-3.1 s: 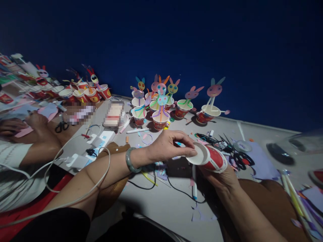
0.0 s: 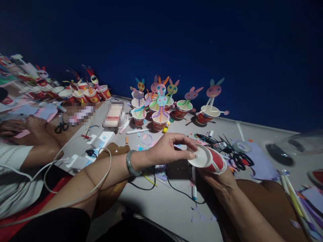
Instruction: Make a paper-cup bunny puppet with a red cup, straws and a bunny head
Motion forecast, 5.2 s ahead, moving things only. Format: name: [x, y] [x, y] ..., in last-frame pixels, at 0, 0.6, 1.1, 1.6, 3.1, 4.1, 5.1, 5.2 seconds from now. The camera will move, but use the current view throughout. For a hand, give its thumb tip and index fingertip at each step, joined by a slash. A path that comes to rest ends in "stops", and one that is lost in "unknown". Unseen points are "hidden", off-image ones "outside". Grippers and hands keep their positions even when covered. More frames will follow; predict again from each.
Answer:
red paper cup: [210, 159] [210, 158] [208, 157] [189, 127] [186, 132] [194, 152] [183, 139] [184, 140]
bundle of wrapped straws: hidden hidden hidden [234, 160] [182, 173] stops
black thread snips: hidden hidden hidden [197, 150] [210, 142] hidden [199, 153] [197, 154]
left hand: [199, 157]/[196, 151] [200, 155]/[197, 150] [200, 149]/[195, 145] [180, 120]/[174, 119] [186, 130]/[174, 117] [200, 175]/[206, 136] [187, 143]/[189, 129] [188, 142]/[189, 129]
right hand: [203, 154]/[205, 147] [205, 152]/[205, 145] [202, 151]/[204, 144] [209, 147]/[216, 150] [208, 149]/[210, 147] [191, 160]/[198, 144] [198, 158]/[190, 154] [196, 159]/[189, 156]

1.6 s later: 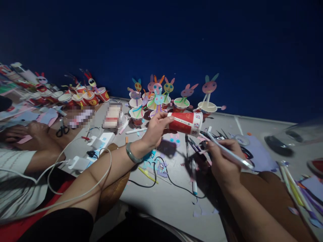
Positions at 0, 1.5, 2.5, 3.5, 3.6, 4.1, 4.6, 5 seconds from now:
red paper cup: [185, 123] [182, 129] [192, 148] [181, 136] [181, 136] [182, 140] stops
bundle of wrapped straws: [227, 152] [179, 168] stops
black thread snips: [195, 146] [208, 137] hidden [196, 148] [194, 149] [194, 148] [194, 147] [194, 150]
left hand: [176, 117]/[170, 117] [182, 126]/[171, 115] [198, 169]/[202, 131] [185, 139]/[186, 125] [185, 139]/[186, 126] [184, 136]/[188, 129] [185, 138]/[190, 129] [187, 138]/[190, 129]
right hand: [207, 142]/[213, 145] [207, 144]/[208, 142] [189, 156]/[195, 140] [195, 153]/[188, 150] [193, 154]/[187, 151] [193, 153]/[189, 153] [197, 148]/[189, 155] [198, 143]/[188, 155]

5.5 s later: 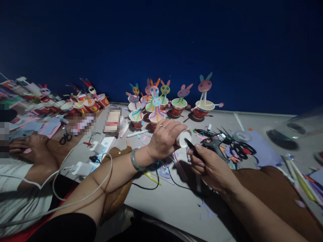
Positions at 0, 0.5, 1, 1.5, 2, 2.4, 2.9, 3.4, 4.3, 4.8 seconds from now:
left hand: [188, 140]/[187, 128] [187, 142]/[186, 131] [184, 142]/[187, 127] [183, 140]/[187, 125] [181, 136]/[187, 127] [181, 136]/[188, 128] [180, 139]/[189, 128] [184, 148]/[190, 130] [180, 144]/[188, 129] [181, 146]/[189, 130]

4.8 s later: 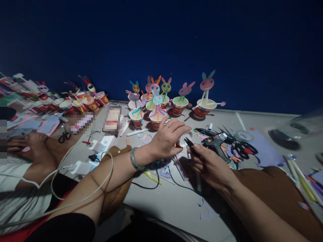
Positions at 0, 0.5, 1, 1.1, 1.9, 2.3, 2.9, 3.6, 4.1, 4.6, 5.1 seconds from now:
left hand: [182, 145]/[190, 129] [182, 146]/[189, 129] [179, 148]/[189, 133] [177, 147]/[188, 133] [173, 146]/[191, 137] [172, 146]/[191, 138] [175, 148]/[193, 138] [184, 143]/[188, 129] [187, 145]/[190, 128] stops
right hand: [192, 142]/[189, 152] [193, 144]/[192, 153] [198, 144]/[201, 154] [197, 145]/[200, 155] [192, 145]/[197, 157] [191, 145]/[193, 155] [192, 146]/[199, 157] [193, 148]/[196, 152] [192, 149]/[195, 152] [194, 147]/[197, 153] [194, 149]/[198, 147]

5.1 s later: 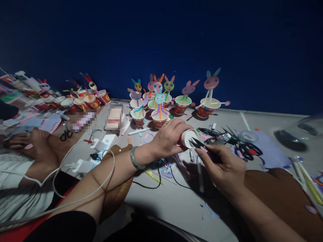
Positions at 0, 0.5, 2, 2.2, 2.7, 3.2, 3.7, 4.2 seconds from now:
red paper cup: [187, 138] [187, 140] [187, 138] [188, 139] [187, 140] [186, 142] [184, 144] [182, 148]
black thread snips: [201, 146] [201, 146] [202, 146] [202, 145] [202, 146] [201, 147] [200, 149] [198, 152]
left hand: [192, 145]/[192, 128] [190, 144]/[192, 129] [189, 148]/[195, 128] [190, 148]/[195, 131] [188, 150]/[196, 132] [184, 152]/[197, 134] [181, 155]/[196, 135] [177, 159]/[192, 142]

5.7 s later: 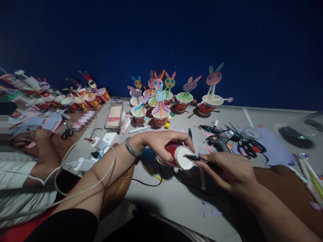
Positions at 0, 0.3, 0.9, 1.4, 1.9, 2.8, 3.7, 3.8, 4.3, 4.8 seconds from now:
red paper cup: [178, 156] [177, 158] [175, 163] [174, 165] [174, 161] [175, 153] [178, 126] [179, 125] [186, 133] [189, 146]
bundle of wrapped straws: [185, 167] [185, 167] [185, 167] [185, 167] [185, 167] [185, 167] [177, 148] [176, 171] [229, 171] [205, 166]
black thread snips: [196, 159] [196, 161] [194, 165] [194, 162] [195, 162] [214, 134] [202, 145] [202, 145] [202, 145] hidden
left hand: [169, 161]/[191, 154] [169, 163]/[191, 158] [167, 165]/[191, 163] [167, 165]/[190, 162] [168, 163]/[191, 159] [176, 156]/[194, 146] [174, 109]/[180, 115] [174, 111]/[179, 115] [180, 119]/[183, 123] [191, 130]/[188, 135]
right hand: [198, 160]/[202, 162] [198, 161]/[203, 165] [196, 166]/[200, 167] [198, 163]/[200, 166] [197, 164]/[201, 165] [211, 140]/[215, 143] [179, 165]/[178, 166] [180, 163]/[178, 164] [208, 157]/[212, 163] [196, 155]/[193, 152]

